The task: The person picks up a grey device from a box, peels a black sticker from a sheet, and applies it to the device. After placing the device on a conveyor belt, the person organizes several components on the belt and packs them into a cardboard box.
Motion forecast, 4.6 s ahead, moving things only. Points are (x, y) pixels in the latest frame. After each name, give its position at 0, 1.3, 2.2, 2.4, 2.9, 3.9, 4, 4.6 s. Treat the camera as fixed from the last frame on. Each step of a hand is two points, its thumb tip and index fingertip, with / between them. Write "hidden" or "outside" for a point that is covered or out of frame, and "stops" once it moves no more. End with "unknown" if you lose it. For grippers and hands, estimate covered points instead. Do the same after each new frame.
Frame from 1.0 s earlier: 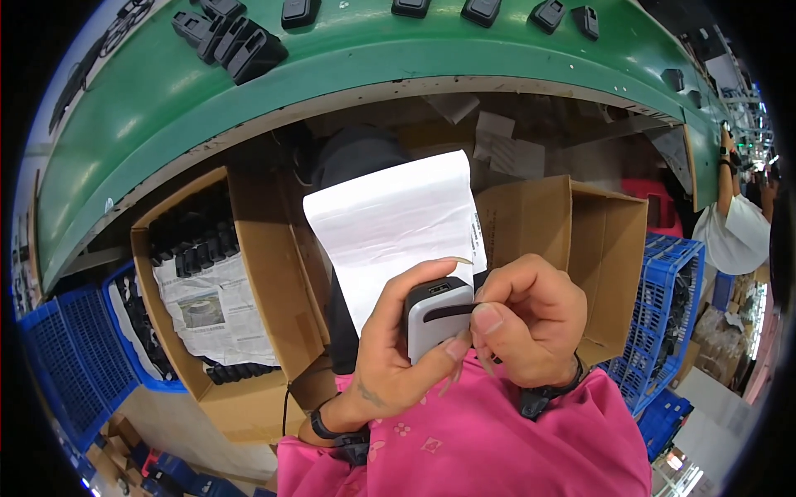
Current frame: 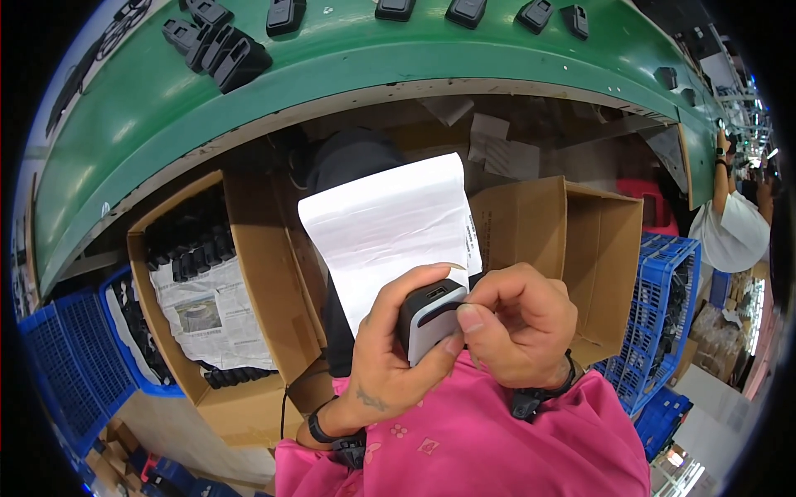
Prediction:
grey and black device: (432, 321) (382, 278) (288, 242) (200, 304) (178, 280) hidden hidden hidden
black sticker strip: (439, 312) (382, 254) hidden hidden hidden hidden hidden hidden
grey and black device: (204, 46) (204, 46) (204, 46) (204, 46) (204, 46) (194, 76) (200, 75) (224, 64)
grey and black device: hidden hidden (203, 27) (203, 27) (203, 27) (195, 35) (201, 35) outside
grey and black device: hidden hidden (189, 16) (189, 16) (189, 16) (179, 20) (184, 18) (210, 16)
left hand: (461, 341)/(443, 268) (406, 299)/(401, 235) (286, 260)/(274, 234) (210, 288)/(203, 293) (186, 285)/(177, 282) (187, 27)/(163, 26) (195, 23)/(173, 22) (203, 21)/(200, 15)
right hand: (465, 313)/(477, 304) (425, 253)/(439, 255) (382, 211)/(400, 212) (521, 114)/(517, 128) (541, 72)/(537, 81) (181, 110)/(181, 54) (185, 108)/(184, 55) (253, 58)/(231, 21)

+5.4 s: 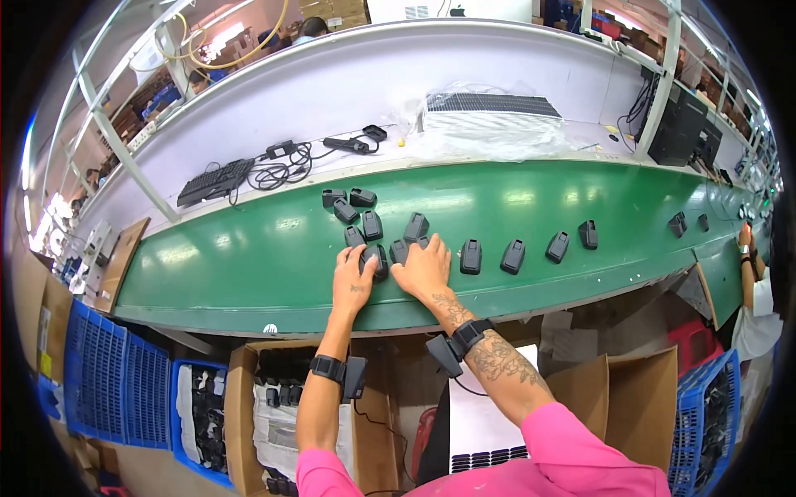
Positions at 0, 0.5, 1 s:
grey and black device: (423, 245) (428, 248) (648, 415)
grey and black device: (399, 252) (401, 258) (636, 411)
left hand: (375, 259)/(364, 245) (346, 268)/(337, 251) (482, 400)/(464, 382)
right hand: (401, 266)/(418, 253) (401, 274)/(421, 261) (659, 416)/(649, 401)

